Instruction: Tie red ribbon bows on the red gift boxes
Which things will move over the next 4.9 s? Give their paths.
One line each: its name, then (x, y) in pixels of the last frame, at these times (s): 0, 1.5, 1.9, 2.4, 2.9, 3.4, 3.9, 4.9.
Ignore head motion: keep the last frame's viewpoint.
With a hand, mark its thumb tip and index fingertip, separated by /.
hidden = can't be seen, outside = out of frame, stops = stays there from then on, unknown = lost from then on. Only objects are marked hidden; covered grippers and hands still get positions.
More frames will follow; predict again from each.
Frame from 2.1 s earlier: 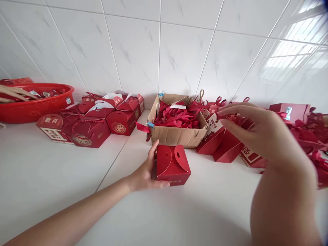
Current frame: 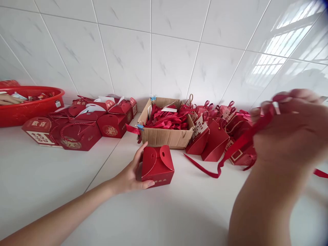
red satin ribbon: (241, 145) (189, 187) (186, 185) (184, 183) (184, 183) (185, 182) (191, 177) (189, 181)
right hand: (291, 107)/(277, 97) (166, 153)/(153, 150) (169, 151)/(163, 152) (179, 152)/(172, 153) (176, 154)/(162, 145) (178, 151)/(163, 144) (178, 147)/(171, 151) (168, 153)/(156, 150)

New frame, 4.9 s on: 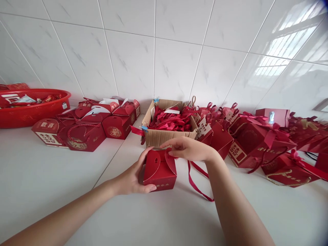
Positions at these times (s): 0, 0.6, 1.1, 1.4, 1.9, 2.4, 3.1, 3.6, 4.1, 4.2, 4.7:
red satin ribbon: (193, 182) (191, 181) (191, 184) (192, 183) (196, 182) (197, 182) (194, 182) (200, 187) (206, 193) (192, 187) (172, 173)
left hand: (155, 187)/(154, 148) (154, 191)/(155, 150) (154, 192)/(155, 150) (154, 193)/(156, 151) (154, 196)/(157, 152) (154, 197)/(157, 152) (154, 194)/(156, 151) (154, 196)/(151, 148) (150, 180)/(143, 167) (151, 179)/(139, 173) (148, 166)/(134, 174)
right hand: (172, 154)/(160, 151) (174, 160)/(172, 157) (175, 166)/(167, 158) (178, 167)/(175, 161) (180, 169)/(176, 165) (180, 171)/(183, 167) (185, 140)/(184, 144) unknown

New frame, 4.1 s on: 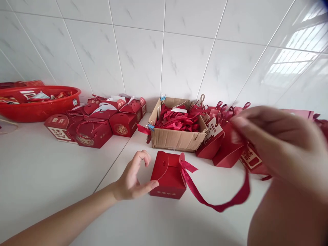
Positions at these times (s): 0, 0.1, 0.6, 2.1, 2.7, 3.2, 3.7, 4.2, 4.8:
small red square gift box: (169, 176) (169, 175) (164, 173) (160, 183) (159, 184) (160, 184) (162, 179) stops
red satin ribbon: (223, 205) (205, 195) (180, 176) (179, 191) (178, 191) (178, 189) (178, 177) (173, 184) (193, 142)
left hand: (156, 181)/(149, 166) (157, 180)/(145, 173) (154, 166)/(140, 174) (147, 158)/(146, 167) (146, 154)/(146, 161) (149, 154)/(146, 163) (152, 171)/(149, 174) (150, 178)/(154, 175) (150, 174)/(150, 176)
right hand: (224, 128)/(220, 130) (205, 132)/(201, 136) (171, 144)/(168, 136) (155, 167)/(156, 163) (153, 164)/(156, 161) (155, 160)/(154, 159) (190, 173)/(184, 172) (180, 181)/(196, 184) (225, 121)/(225, 136)

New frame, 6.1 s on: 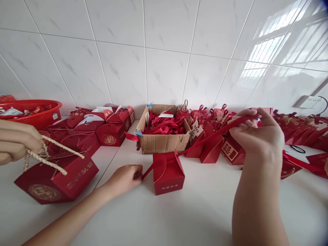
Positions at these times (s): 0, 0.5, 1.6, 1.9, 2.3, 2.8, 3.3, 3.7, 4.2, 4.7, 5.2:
small red square gift box: (168, 174) (169, 172) (173, 179) (171, 175) (166, 174) (165, 174) (166, 176) (166, 176) (166, 176) (170, 176) (171, 176)
red satin ribbon: (202, 141) (198, 144) (194, 149) (191, 143) (189, 133) (188, 134) (163, 130) (161, 129) (161, 128) (166, 129) (180, 121)
left hand: (137, 179)/(134, 180) (133, 174)/(131, 176) (149, 89)/(149, 97) (147, 85)/(150, 94) (167, 114)/(168, 100) (165, 110)/(168, 101) (165, 109)/(167, 93) (161, 109)/(162, 90) (161, 108)/(162, 88) (167, 112)/(169, 92) (178, 121)/(185, 99)
right hand: (256, 113)/(262, 115) (250, 118)/(257, 118) (219, 103)/(220, 118) (221, 104)/(215, 107) (202, 111)/(203, 105) (195, 115)/(198, 103) (191, 117)/(193, 106) (194, 117)/(197, 102) (200, 115)/(205, 98) (201, 114)/(204, 100) (187, 117)/(181, 112)

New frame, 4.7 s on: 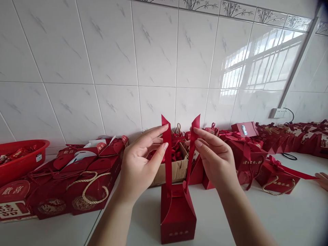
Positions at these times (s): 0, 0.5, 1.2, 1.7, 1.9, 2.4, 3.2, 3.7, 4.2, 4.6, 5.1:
red satin ribbon: (168, 161) (180, 152) (180, 147) (179, 157) (179, 157) (179, 155) (180, 197) (178, 195) (179, 196) (180, 199) (181, 198)
left hand: (167, 144)/(167, 126) (178, 151)/(181, 131) (181, 153)/(179, 139) (179, 154)/(178, 164) (180, 152)/(175, 166) (175, 159)/(174, 162) (126, 230)/(120, 228) (167, 201)/(167, 189) (170, 201)/(163, 192) (173, 203)/(165, 213) (172, 202)/(165, 215)
right hand: (197, 142)/(197, 129) (185, 148)/(179, 143) (182, 150)/(178, 139) (184, 160)/(178, 162) (185, 158)/(177, 160) (186, 149)/(183, 149) (231, 186)/(228, 181) (193, 182)/(190, 186) (188, 188)/(197, 199) (188, 190)/(197, 198) (192, 184)/(204, 199)

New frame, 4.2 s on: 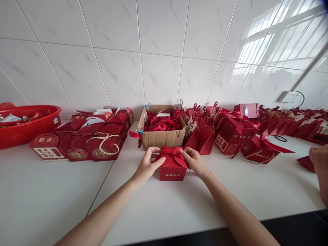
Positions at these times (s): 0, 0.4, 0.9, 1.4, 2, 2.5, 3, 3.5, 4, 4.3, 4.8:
small red square gift box: (173, 165) (173, 165) (174, 164) (174, 164) (177, 165) (180, 170) stops
red satin ribbon: (173, 154) (173, 156) (174, 156) (175, 155) (182, 156) (184, 154) (185, 151) (182, 153) (175, 157) (181, 147) (178, 154)
left hand: (165, 156)/(160, 151) (167, 158)/(161, 164) (166, 157)/(161, 165) (164, 155)/(158, 163) (167, 159)/(160, 164) (168, 156)/(164, 149) (188, 150)/(184, 148) (173, 149)/(168, 151) (171, 156)/(163, 167) (189, 149)/(189, 152) (181, 153)/(179, 149)
right hand: (180, 149)/(186, 158) (180, 150)/(187, 157) (184, 147)/(192, 159) (187, 147)/(198, 157) (191, 149)/(193, 159) (187, 156)/(183, 149) (187, 154)/(186, 148) (186, 152)/(182, 153) (182, 153)/(180, 157) (179, 158)/(178, 161) (179, 156)/(179, 164)

